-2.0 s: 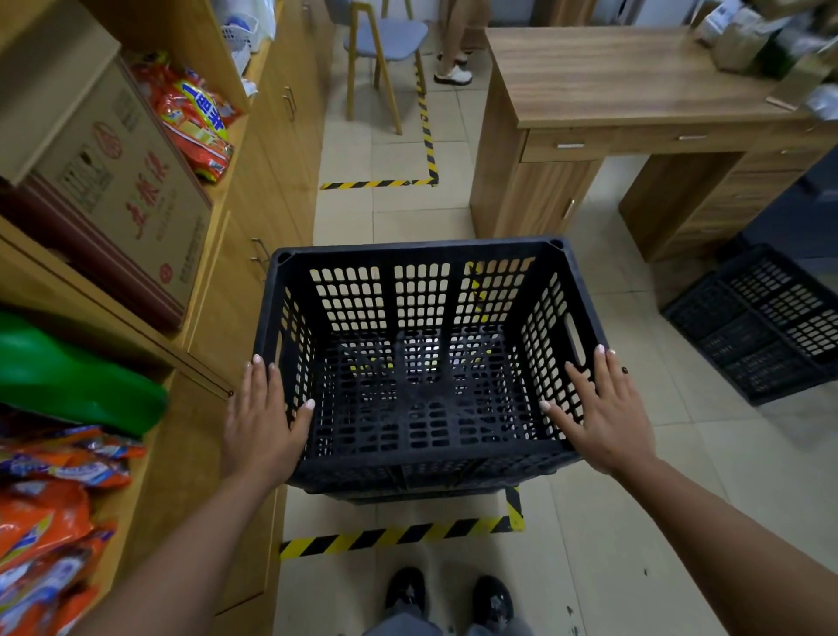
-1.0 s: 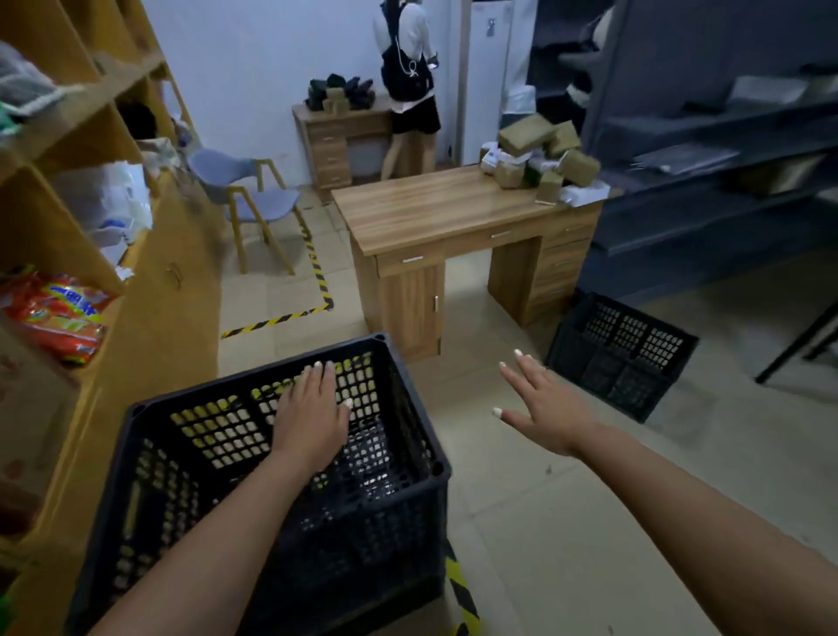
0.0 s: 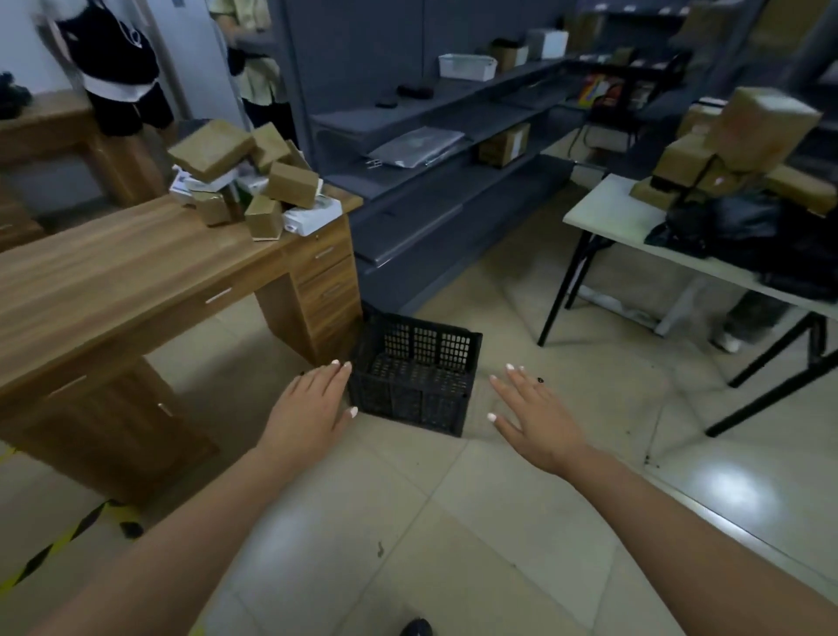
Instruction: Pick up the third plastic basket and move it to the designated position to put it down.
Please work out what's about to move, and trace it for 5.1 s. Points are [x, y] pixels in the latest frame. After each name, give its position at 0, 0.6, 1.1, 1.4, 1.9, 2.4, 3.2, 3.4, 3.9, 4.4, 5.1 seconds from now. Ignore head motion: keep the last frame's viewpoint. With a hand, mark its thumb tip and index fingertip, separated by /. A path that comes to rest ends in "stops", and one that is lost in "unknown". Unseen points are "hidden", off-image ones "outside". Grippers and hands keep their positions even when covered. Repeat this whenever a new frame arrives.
black perforated plastic basket: [414, 372] [414, 372] [414, 372] [414, 372] [416, 375] [416, 385] [420, 341] [426, 322] [425, 347] [423, 440] outside
left hand: [358, 403]/[346, 364] [393, 276]/[385, 254] [379, 267]/[375, 255] [380, 296]/[380, 285] [374, 337]/[376, 324] [361, 356]/[368, 337] [349, 293]/[353, 270] [345, 279]/[347, 254] [319, 332]/[313, 290] [255, 457]/[236, 397] outside
right hand: [500, 412]/[493, 371] [481, 274]/[479, 275] [454, 276]/[463, 275] [456, 320]/[464, 311] [460, 363]/[466, 347] [470, 370]/[468, 357] [493, 323]/[492, 289] [500, 292]/[501, 263] [520, 301]/[505, 264] [566, 366]/[534, 313] [726, 493]/[695, 398]

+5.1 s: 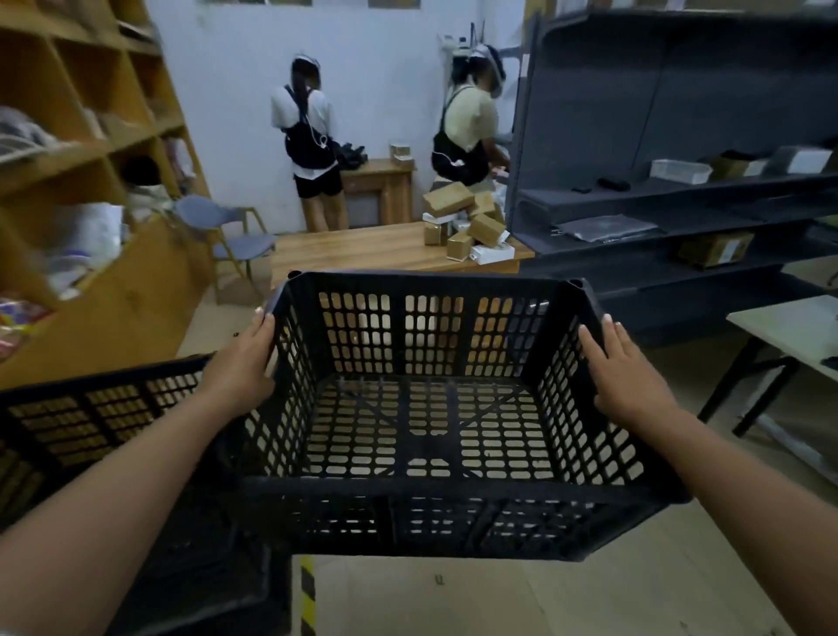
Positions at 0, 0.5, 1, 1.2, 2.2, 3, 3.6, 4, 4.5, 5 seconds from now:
black perforated plastic basket: [432, 417] [243, 447] outside outside [10, 474] outside outside outside outside outside
left hand: [267, 377]/[268, 308] outside outside outside outside outside outside outside outside outside
right hand: [600, 387]/[588, 318] [447, 372]/[420, 296] [226, 400]/[205, 340] [216, 392]/[196, 331] [225, 383]/[216, 317] [131, 313]/[141, 259] [113, 309]/[135, 266] [114, 339]/[105, 287] [141, 327]/[112, 290] [134, 299]/[112, 269]

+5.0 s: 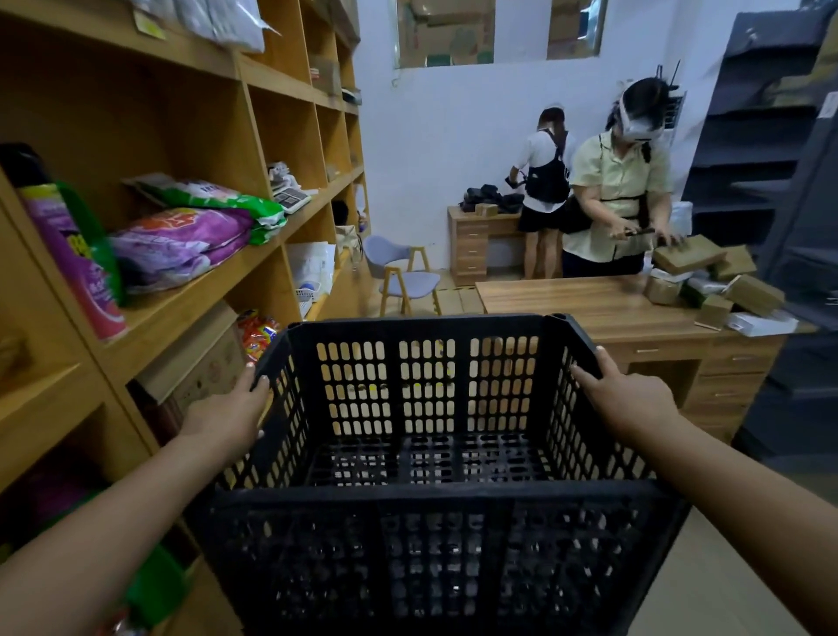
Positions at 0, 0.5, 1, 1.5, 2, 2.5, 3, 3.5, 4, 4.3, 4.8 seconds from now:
black perforated plastic basket: [432, 459] [419, 444] [409, 443] [407, 446] [414, 451] [414, 460] [412, 464] [414, 466] [405, 465] [399, 471] [392, 482]
left hand: [261, 425]/[265, 367] [262, 416]/[267, 361] [256, 419]/[258, 360] [258, 429]/[258, 368] [234, 440]/[246, 376] [236, 453]/[243, 392] [234, 453]/[244, 390] [229, 453]/[240, 389] [244, 442]/[239, 389] [295, 436]/[274, 406] [285, 446]/[281, 409]
right hand: [610, 394]/[568, 353] [573, 389]/[550, 355] [572, 385]/[544, 365] [573, 402]/[545, 365] [588, 412]/[560, 369] [589, 415]/[566, 379] [588, 422]/[563, 383] [584, 423]/[565, 380] [571, 410]/[572, 386] [530, 431]/[546, 408] [525, 442]/[545, 411]

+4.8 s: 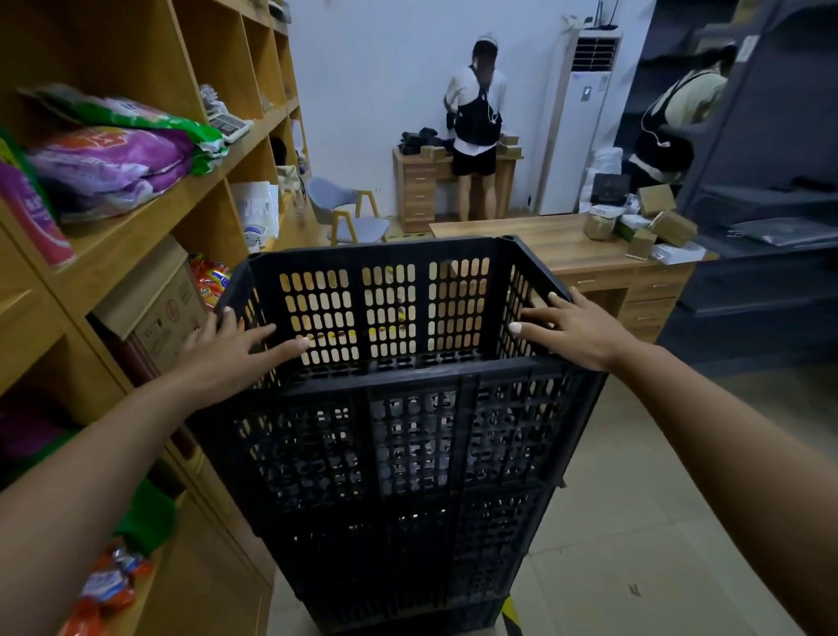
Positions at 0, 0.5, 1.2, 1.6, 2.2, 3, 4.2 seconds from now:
black perforated plastic basket: [395, 374] [394, 370] [409, 368] [409, 364] [415, 368] [400, 366] [399, 367]
left hand: [299, 341]/[276, 322] [313, 344]/[289, 322] [343, 362]/[307, 343] [343, 360]/[306, 349] [346, 363]/[314, 355] [306, 358]/[294, 369] [290, 308]/[240, 274]
right hand: [514, 326]/[522, 310] [511, 319]/[521, 313] [512, 363]/[508, 337] [510, 356]/[506, 335] [514, 360]/[512, 331] [461, 357]/[458, 338] [503, 303]/[516, 265]

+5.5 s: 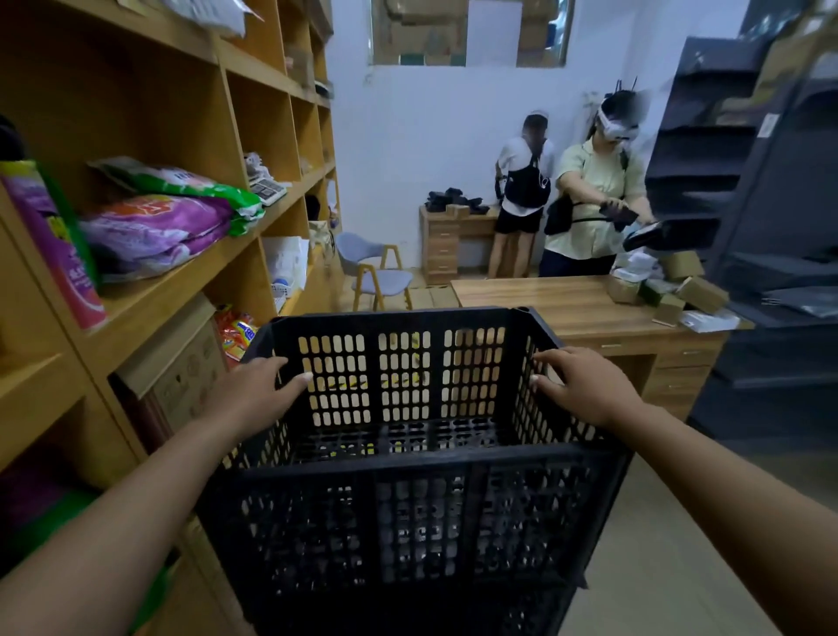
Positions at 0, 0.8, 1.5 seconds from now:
black perforated plastic basket: [411, 449] [434, 467] [418, 475]
left hand: [313, 371]/[285, 360] [405, 408]/[377, 438] [412, 480]/[371, 424]
right hand: [530, 374]/[532, 351] [582, 459]/[568, 426] [561, 515]/[562, 431]

